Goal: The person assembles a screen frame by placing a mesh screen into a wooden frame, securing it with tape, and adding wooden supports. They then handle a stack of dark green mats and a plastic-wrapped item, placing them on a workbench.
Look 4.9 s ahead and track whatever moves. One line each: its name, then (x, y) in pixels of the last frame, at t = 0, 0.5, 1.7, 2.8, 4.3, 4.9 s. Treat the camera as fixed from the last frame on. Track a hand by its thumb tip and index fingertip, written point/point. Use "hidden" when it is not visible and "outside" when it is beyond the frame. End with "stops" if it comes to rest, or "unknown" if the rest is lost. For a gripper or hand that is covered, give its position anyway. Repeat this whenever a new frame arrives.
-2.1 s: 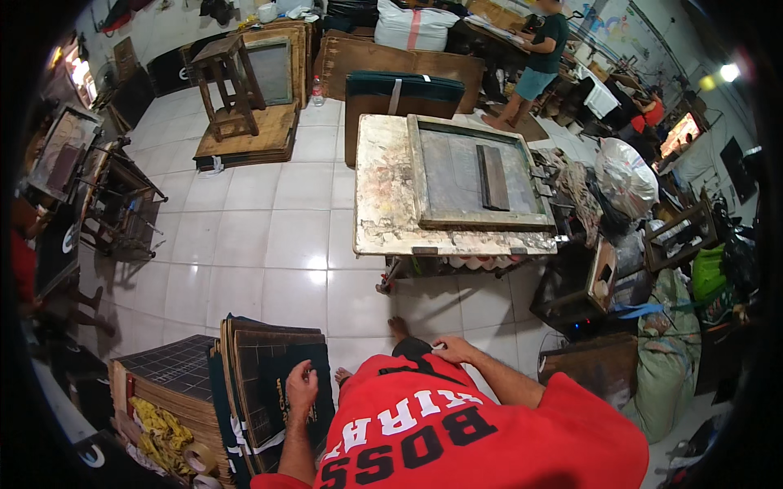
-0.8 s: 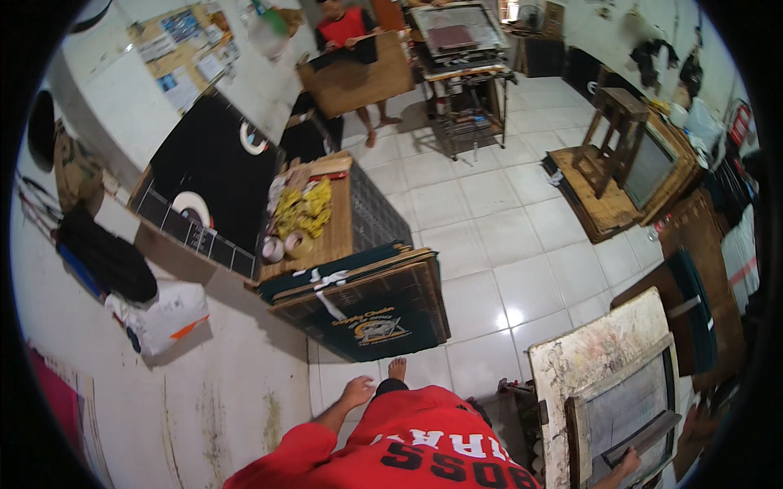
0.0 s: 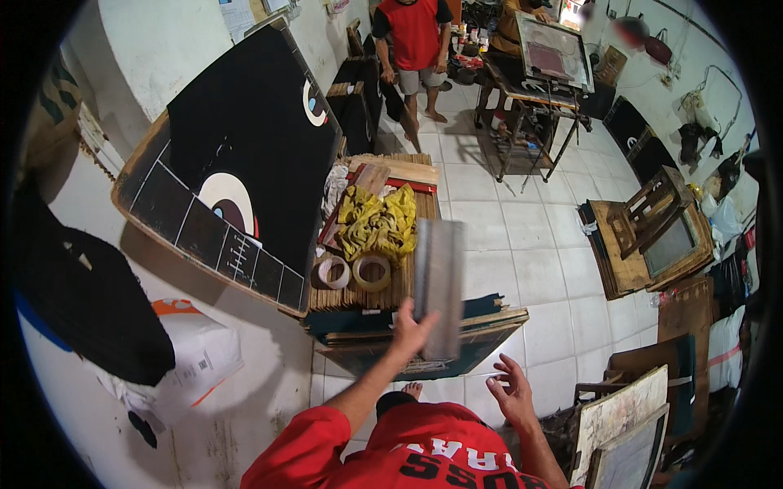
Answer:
dark gray squeegee: (439, 289) (349, 271) (348, 216) hidden hidden hidden
wooden squeegee with red blade: (398, 172) (398, 172) (497, 156) outside (643, 477) (645, 476)
wooden mesh screen frame: (630, 455) (630, 455) (630, 455) (630, 455) (628, 474) (626, 473)
left hand: (437, 317)/(418, 298) (363, 312)/(349, 309) (346, 235)/(330, 228) (555, 430)/(567, 414) (619, 454)/(626, 440) (619, 453)/(626, 438)
right hand: (490, 382)/(502, 358) (447, 293)/(453, 276) (549, 190)/(544, 187) outside (635, 482)/(631, 483) (634, 479)/(630, 482)

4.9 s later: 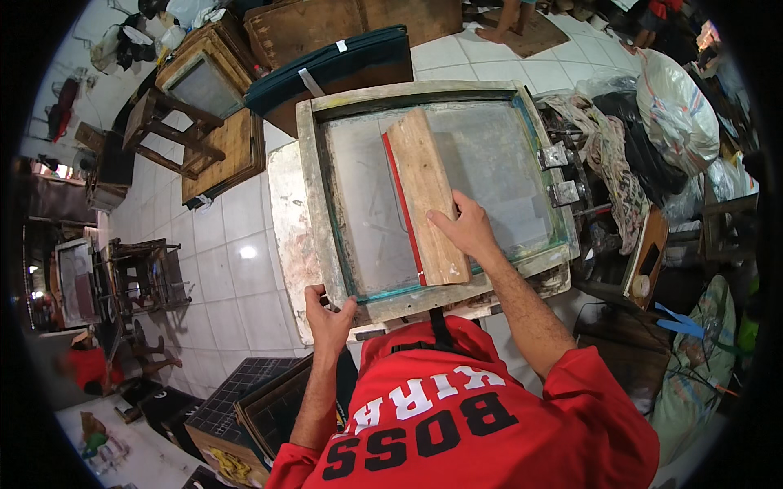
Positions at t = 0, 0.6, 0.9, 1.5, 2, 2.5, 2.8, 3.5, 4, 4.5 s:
wooden squeegee with red blade: (426, 196) (427, 217) (381, 243) (299, 287) (318, 253) (317, 248) (317, 249) (308, 263) stops
left hand: (352, 298)/(327, 290) (364, 289)/(343, 275) (365, 280)/(361, 272) (314, 309)/(306, 301) (329, 274)/(319, 263) (343, 272)/(314, 257) (328, 279)/(304, 265) (359, 388)/(355, 391) (368, 403)/(360, 399) (389, 445)/(389, 445)
right hand: (432, 214)/(443, 205) (437, 232)/(439, 223) (393, 265)/(395, 253) (424, 295)/(409, 279) (427, 295)/(409, 281) (423, 297)/(408, 281) (422, 298)/(407, 282) (420, 294)/(414, 276) (360, 346)/(350, 341) (309, 415)/(304, 415)

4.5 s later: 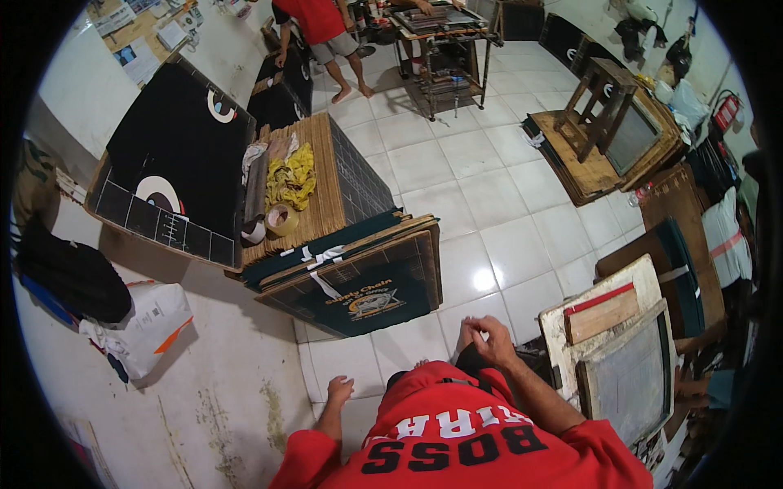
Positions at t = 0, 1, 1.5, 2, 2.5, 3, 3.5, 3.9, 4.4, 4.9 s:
brown plywood board with black gridded face: (360, 177) (360, 177) (360, 177) (362, 184) (364, 182) (384, 168) (422, 173) (470, 137) (624, 210) (577, 360)
left hand: (353, 380)/(346, 376) (407, 388)/(395, 392) (404, 383)/(392, 383) (409, 383)/(399, 384) (410, 377)/(401, 379) (408, 373)/(402, 378) (398, 364)/(392, 365) (379, 280)/(388, 281) (442, 198)/(469, 216) (509, 297)/(521, 311)
right hand: (472, 331)/(470, 324) (358, 208)/(339, 186) (358, 197)/(338, 188) (366, 190)/(346, 182) (371, 189)/(350, 179) (376, 174)/(375, 156) (435, 145)/(434, 143) (498, 145)/(495, 138) (667, 387)/(671, 380) (582, 474)/(569, 473)

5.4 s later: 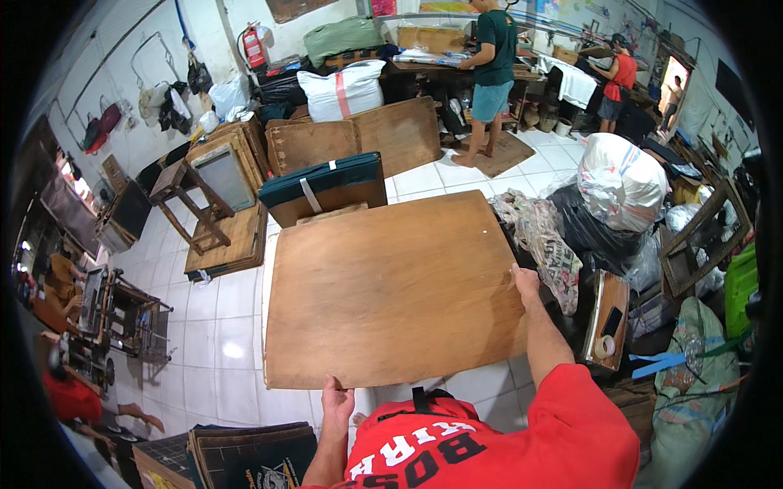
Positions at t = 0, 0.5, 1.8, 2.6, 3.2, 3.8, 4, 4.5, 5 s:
brown plywood board with black gridded face: (391, 293) (393, 289) (385, 296) (373, 289) stops
left hand: (324, 373)/(332, 366) (338, 384)/(353, 392) (316, 383)/(327, 385) (337, 441)/(337, 447) (305, 456)/(304, 455) (242, 425)/(241, 425) (236, 420)/(233, 421) (195, 318)/(195, 319) (209, 279)/(211, 282)
right hand: (513, 266)/(513, 272) (464, 294)/(471, 274) unknown

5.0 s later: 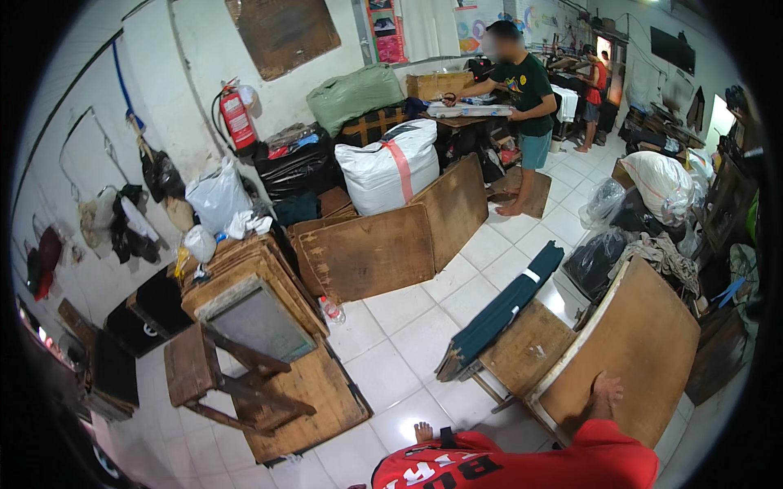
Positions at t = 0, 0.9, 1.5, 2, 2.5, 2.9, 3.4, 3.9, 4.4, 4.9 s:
left hand: (362, 481)/(364, 481) (340, 285)/(342, 284) (409, 230)/(409, 223) (411, 138)/(403, 134) (412, 143)/(403, 142) stops
right hand: (604, 374)/(618, 382) (497, 271)/(500, 268) (495, 198)/(500, 197) (486, 172)/(487, 172) (439, 110)/(439, 112) (445, 126)/(442, 123) (438, 125)/(437, 124) (435, 123)/(435, 123) (450, 131)/(447, 127) (450, 133)/(447, 128)

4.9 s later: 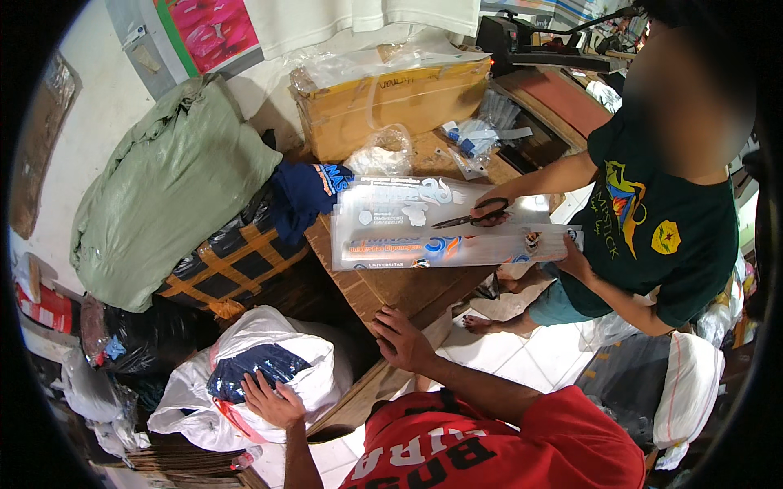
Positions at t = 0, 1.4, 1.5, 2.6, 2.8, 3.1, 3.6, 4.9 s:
clear film strip with colorful printed logos: hidden (463, 204) (463, 204) (365, 143) (368, 191) (375, 287) (346, 311) (341, 305)
left hand: (277, 383)/(256, 373) (279, 382)/(257, 372) (279, 382)/(258, 372) (278, 380)/(256, 370) (284, 384)/(257, 367) (345, 354)/(336, 336) (307, 377)/(300, 359) (294, 381)/(288, 361)
right hand: (381, 342)/(375, 324) (341, 286)/(339, 282) (332, 272)/(329, 268) (359, 90)/(366, 86) (404, 233)/(408, 221) (381, 389)/(376, 379) (394, 374)/(389, 357) (382, 313)/(371, 286)

